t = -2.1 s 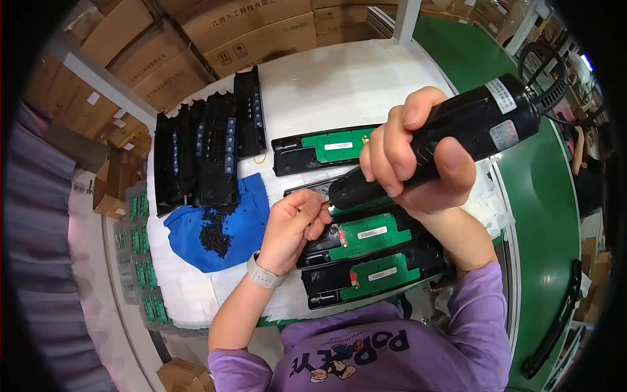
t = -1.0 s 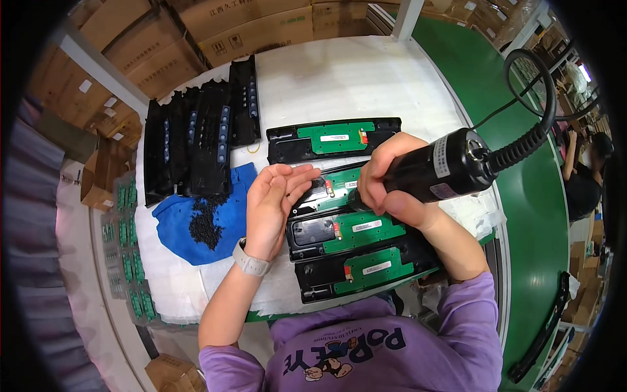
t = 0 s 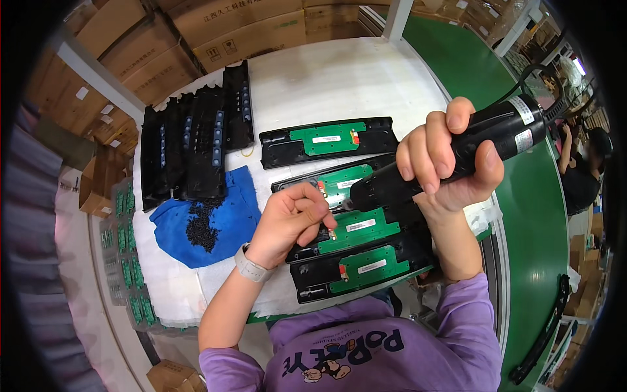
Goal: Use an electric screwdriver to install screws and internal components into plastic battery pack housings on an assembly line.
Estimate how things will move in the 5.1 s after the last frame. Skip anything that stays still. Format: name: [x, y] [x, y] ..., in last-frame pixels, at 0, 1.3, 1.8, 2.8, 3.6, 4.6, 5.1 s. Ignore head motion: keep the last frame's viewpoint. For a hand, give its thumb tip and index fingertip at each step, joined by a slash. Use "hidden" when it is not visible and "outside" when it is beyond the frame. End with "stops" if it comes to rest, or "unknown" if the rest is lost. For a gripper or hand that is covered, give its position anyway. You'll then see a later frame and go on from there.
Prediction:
black electric screwdriver: [446, 155] [437, 174] [441, 172] [453, 156] [412, 137] [453, 158] [437, 147]
left hand: [323, 202]/[324, 203] [284, 173]/[297, 178] [295, 182]/[296, 177] [328, 200]/[334, 194] [295, 176]/[305, 184] [336, 216]/[341, 211] [337, 223]/[339, 215]
right hand: [494, 150]/[458, 119] [387, 194]/[395, 172] [391, 196]/[399, 168] [487, 144]/[459, 118] [369, 155]/[378, 141] [486, 147]/[448, 127] [457, 115]/[433, 110]

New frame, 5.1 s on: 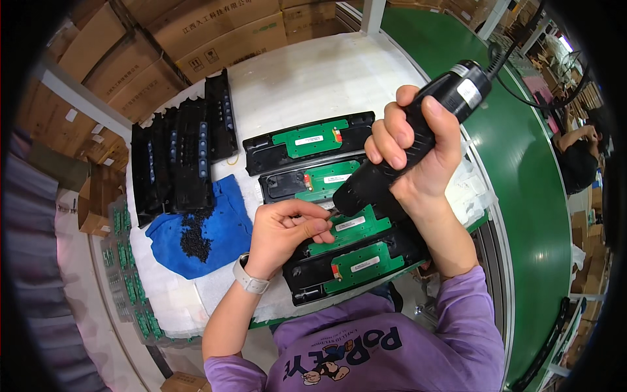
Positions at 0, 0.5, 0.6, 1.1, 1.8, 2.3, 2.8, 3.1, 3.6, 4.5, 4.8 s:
black electric screwdriver: [416, 137] [390, 101] [385, 102] [362, 102] [432, 135] [428, 145] [431, 161] [423, 144] [418, 110] [392, 112] [437, 130]
left hand: [325, 223]/[327, 215] [265, 180]/[276, 170] [264, 181]/[274, 171] [264, 174]/[278, 175] [305, 201]/[307, 193] [312, 206]/[316, 208] [312, 208]/[316, 211] [316, 210]/[315, 207] [273, 180]/[283, 186] [272, 181]/[276, 179] [306, 200]/[308, 194]
right hand: [435, 101]/[408, 99] [368, 94]/[358, 87] [359, 100]/[353, 92] [322, 118]/[332, 114] [473, 115]/[429, 95] [466, 141]/[415, 114] [466, 172]/[416, 134] [451, 111]/[417, 99] [389, 102]/[382, 92] [352, 123]/[361, 117] [461, 116]/[417, 96]

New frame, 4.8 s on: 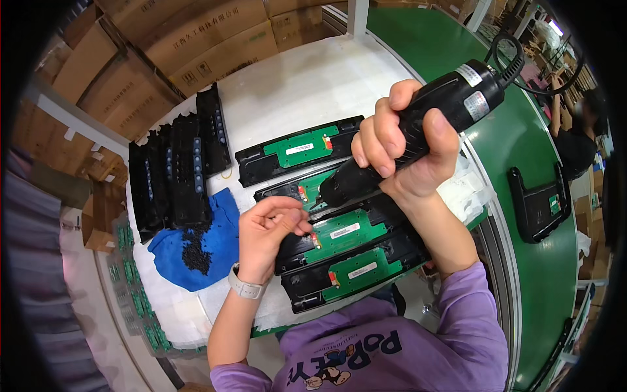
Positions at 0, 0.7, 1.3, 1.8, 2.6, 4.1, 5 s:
black electric screwdriver: [416, 132] [403, 141] [435, 127] [421, 133] [427, 129] [424, 167] [417, 164]
left hand: [298, 211]/[299, 204] [306, 217]/[313, 213] [254, 192]/[262, 187] [251, 189]/[260, 192] [262, 192]/[269, 192] [311, 216]/[316, 219] [325, 234]/[330, 237]
right hand: [441, 115]/[393, 99] [429, 109]/[390, 102] [404, 141]/[396, 121] [378, 153]/[383, 139] [387, 146]/[390, 129] [477, 144]/[434, 117] [455, 137]/[412, 122]

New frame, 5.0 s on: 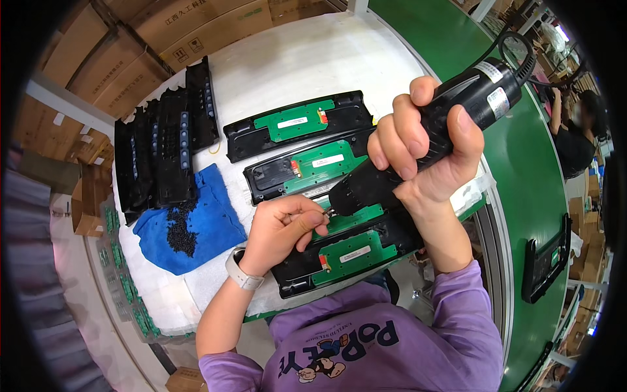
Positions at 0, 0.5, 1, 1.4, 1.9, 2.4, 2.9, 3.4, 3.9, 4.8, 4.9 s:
black electric screwdriver: [426, 139] [432, 138] [416, 148] [395, 189] [415, 168] [431, 149] [420, 137] [402, 139] [381, 152] [404, 145] [431, 139]
left hand: [318, 213]/[324, 217] [280, 184]/[287, 180] [293, 192]/[296, 186] [292, 188]/[302, 186] [290, 191]/[314, 187] [310, 206]/[316, 205] [311, 210]/[316, 210] [282, 183]/[296, 178] [275, 181]/[285, 183] [301, 191]/[302, 189] [303, 193]/[301, 187]
right hand: [469, 113]/[423, 93] [389, 163]/[381, 132] [354, 182]/[367, 154] [347, 211]/[352, 187] [446, 199]/[391, 147] [481, 145]/[436, 109] [463, 100]/[423, 85] [355, 170]/[351, 139] [322, 195]/[334, 164] [367, 188]/[346, 149] [451, 150]/[396, 116]

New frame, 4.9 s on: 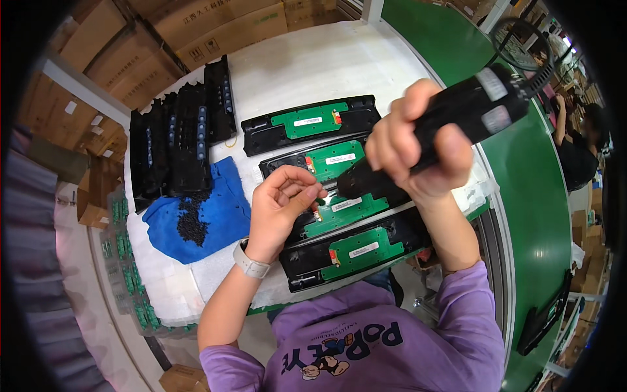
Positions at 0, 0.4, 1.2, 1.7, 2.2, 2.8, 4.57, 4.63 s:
black electric screwdriver: [436, 129] [437, 140] [468, 166] [451, 186] [453, 189] [456, 94] [409, 104] [408, 103]
black housing with green board: [333, 161] [333, 161] [333, 161] [333, 161] [333, 161] [333, 161] [313, 123] [313, 123]
black housing with green board: [343, 208] [343, 208] [343, 208] [343, 208] [343, 208] [343, 208] [334, 199] [330, 199]
black housing with green board: [357, 252] [357, 252] [357, 252] [357, 252] [357, 252] [357, 252] [364, 244] [362, 240]
left hand: [316, 186]/[314, 181] [324, 205]/[327, 195] [333, 215]/[334, 197] [333, 212]/[334, 197] [334, 212]/[333, 202] [298, 194]/[292, 161] [346, 279]/[344, 224] [346, 276]/[339, 224]
right hand: [453, 138]/[406, 110] [473, 118]/[438, 97] [448, 184]/[435, 153] [414, 221]/[417, 184] [419, 224]/[419, 190] [432, 107]/[434, 91] [400, 114]/[408, 101] [401, 114]/[408, 101]

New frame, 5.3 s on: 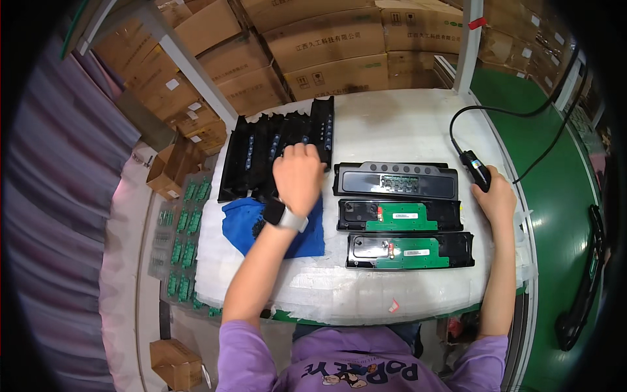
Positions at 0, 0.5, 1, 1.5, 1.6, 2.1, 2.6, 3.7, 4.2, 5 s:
black electric screwdriver: [486, 184] [483, 181] [483, 181] [485, 180] [487, 182] [482, 177] [497, 172] [490, 199] stops
black housing with blue buttons: [292, 152] [290, 151] [293, 156] [403, 294] [401, 300] [400, 285] stops
green circuit board: hidden hidden hidden hidden hidden hidden [198, 297] [343, 327] [407, 293] [407, 290]
left hand: [325, 169]/[314, 160] [304, 164]/[297, 158] [296, 172]/[297, 163] [356, 313]/[367, 305] [363, 323]/[379, 313] [354, 313]/[361, 300] [217, 299]/[209, 297] [338, 331]/[324, 315] [378, 312]/[385, 293] [366, 299]/[375, 284]
right hand: [478, 187]/[490, 168] [475, 187]/[486, 169] [476, 189]/[486, 170] [475, 188]/[486, 167] [476, 188]/[488, 166] [477, 185]/[487, 164] [491, 170]/[505, 157] [366, 338]/[343, 325] [427, 292]/[423, 282] [423, 308]/[426, 293]

